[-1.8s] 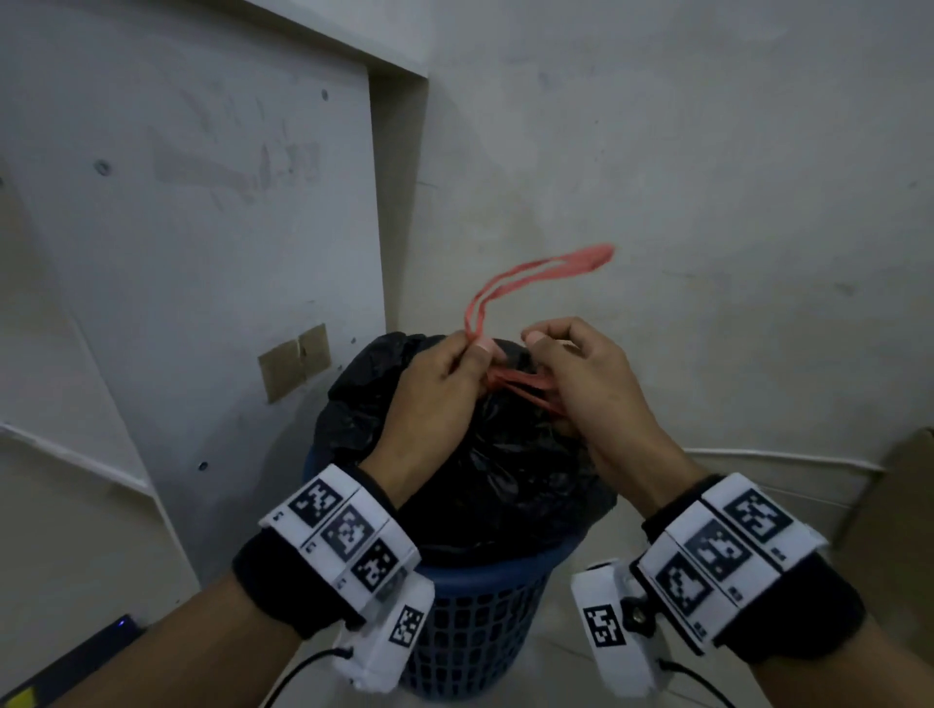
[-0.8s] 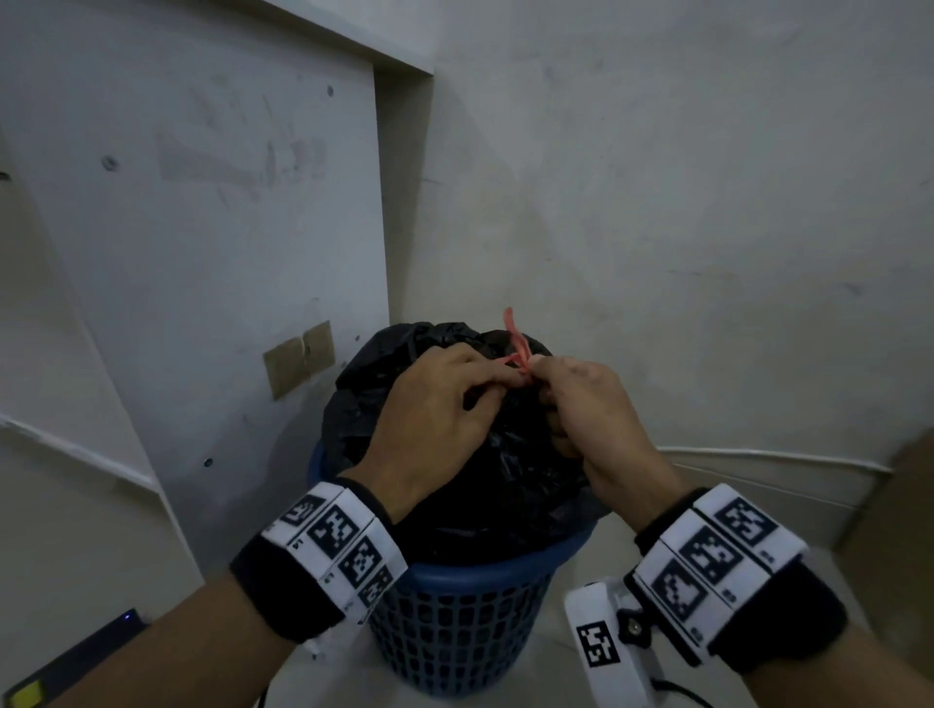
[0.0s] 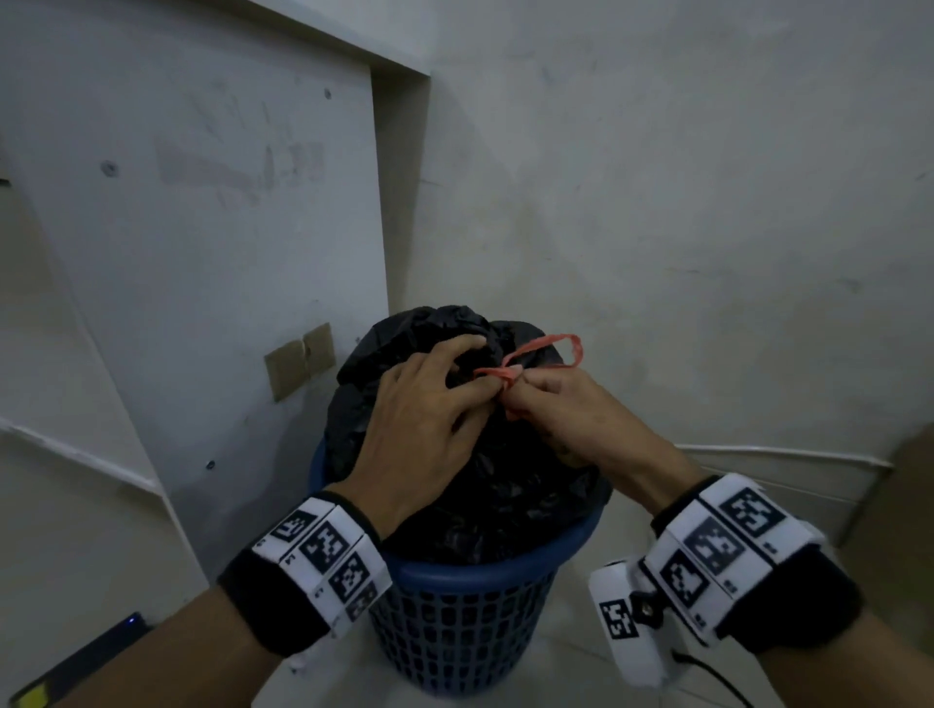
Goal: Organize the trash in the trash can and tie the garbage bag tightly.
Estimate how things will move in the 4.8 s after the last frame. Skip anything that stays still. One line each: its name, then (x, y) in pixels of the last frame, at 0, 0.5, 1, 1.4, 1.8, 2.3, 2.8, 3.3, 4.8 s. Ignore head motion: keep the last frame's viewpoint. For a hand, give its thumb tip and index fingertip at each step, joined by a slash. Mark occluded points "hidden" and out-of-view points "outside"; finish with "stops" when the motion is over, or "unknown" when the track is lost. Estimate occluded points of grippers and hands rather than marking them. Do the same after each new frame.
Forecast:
filled black garbage bag with red drawstring: (482, 445) (481, 450) (464, 448) (476, 470) (468, 453) (461, 441) (465, 454) (466, 464) (445, 434)
left hand: (489, 401)/(503, 383) (488, 409)/(481, 422) (405, 386)/(414, 413) (507, 439)/(491, 371) (482, 405)/(485, 410) (493, 429)/(470, 382) (439, 360)/(458, 394) (487, 391)/(469, 436) (434, 360)/(431, 366)
right hand: (497, 374)/(514, 412) (506, 383)/(524, 420) (556, 367)/(577, 413) (556, 352)/(565, 405) (487, 410)/(526, 307) (499, 376)/(489, 377) (442, 481)/(456, 389) (499, 391)/(526, 375) (427, 459)/(457, 365)

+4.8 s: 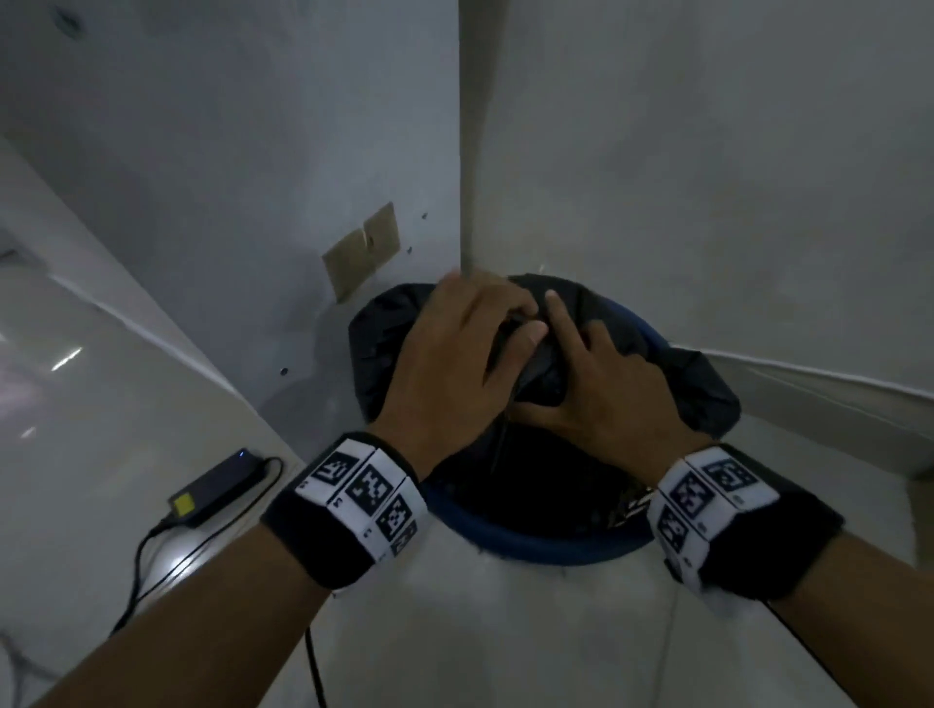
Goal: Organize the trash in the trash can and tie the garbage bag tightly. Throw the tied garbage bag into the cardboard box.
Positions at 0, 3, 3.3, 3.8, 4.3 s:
filled black garbage bag with red drawstring: (528, 391) (587, 138) outside hidden hidden
left hand: (529, 319)/(522, 313) (366, 382)/(439, 430) (310, 282)/(433, 316) unknown
right hand: (505, 407)/(548, 290) (680, 37)/(652, 71) outside unknown

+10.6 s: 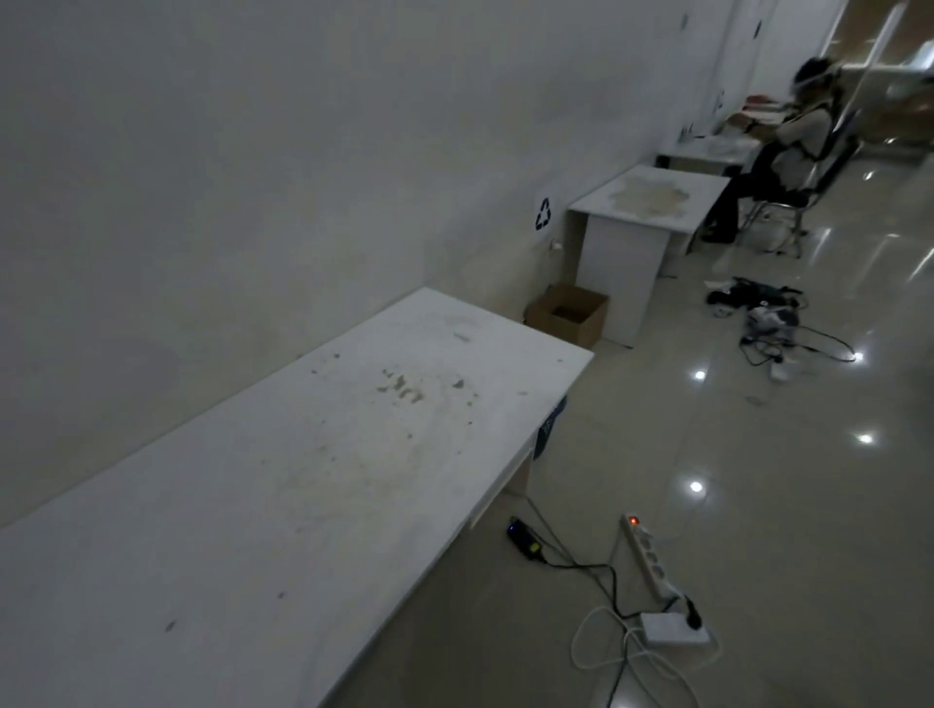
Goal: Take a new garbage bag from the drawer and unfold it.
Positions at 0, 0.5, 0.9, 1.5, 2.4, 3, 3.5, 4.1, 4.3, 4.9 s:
white desk drawer: hidden hidden hidden hidden (539, 425) (523, 417) (524, 418) (573, 445) (573, 445) (584, 451)

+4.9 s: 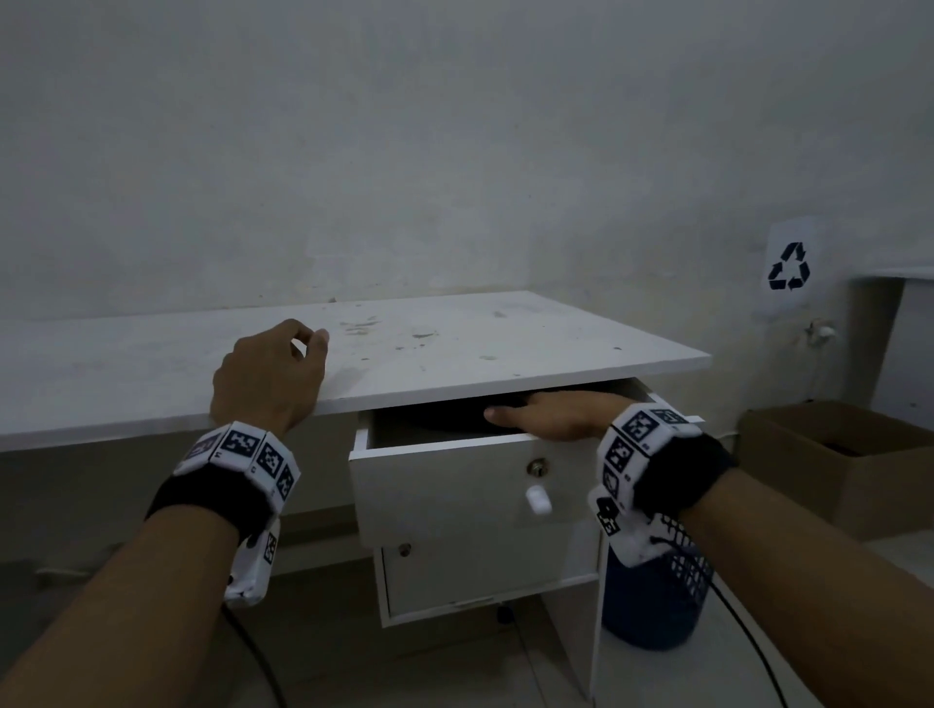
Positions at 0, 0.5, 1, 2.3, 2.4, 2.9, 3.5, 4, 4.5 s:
white desk drawer: (522, 488) (522, 488) (522, 488) (522, 488) (522, 488) (522, 488) (522, 488) (522, 488) (523, 468)
empty crumpled black garbage bag: hidden (480, 422) (471, 427) (522, 370) (505, 366) (490, 509) (494, 491) outside (522, 599)
right hand: (480, 409)/(501, 397) (502, 402)/(536, 440) (495, 414)/(560, 456) (604, 297)/(624, 307) (586, 272)/(615, 277) (485, 423)/(546, 336) (567, 415)/(584, 452) (537, 570)/(577, 619) (521, 473)/(555, 497)

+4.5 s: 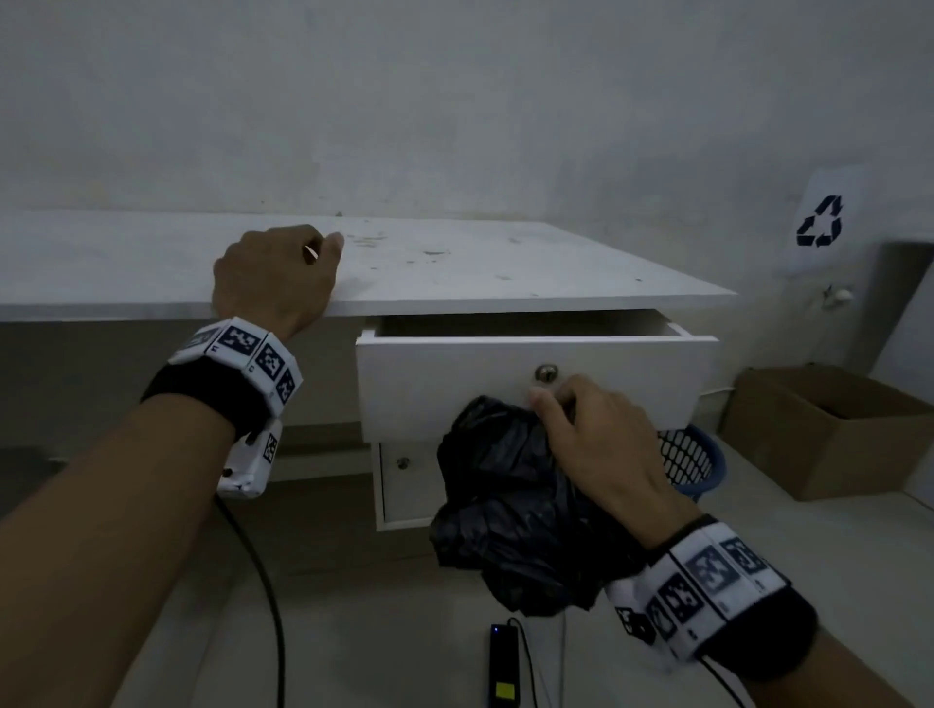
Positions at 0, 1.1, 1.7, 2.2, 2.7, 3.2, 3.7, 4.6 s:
white desk drawer: (534, 384) (500, 338) hidden hidden hidden hidden hidden hidden
empty crumpled black garbage bag: (518, 508) (489, 433) (439, 330) outside (260, 29) (284, 72) (310, 131) (275, 184)
left hand: (338, 230)/(319, 260) (340, 233)/(319, 254) (218, 114)/(241, 126) outside outside/(220, 26) (235, 10)/(223, 73) (169, 119)/(171, 139) (208, 143)/(215, 185)
right hand: (529, 391)/(560, 418) (497, 337)/(520, 342) (457, 206)/(487, 269) outside (358, 32)/(352, 35) (327, 73)/(315, 59) (421, 128)/(412, 131) (308, 190)/(322, 210)

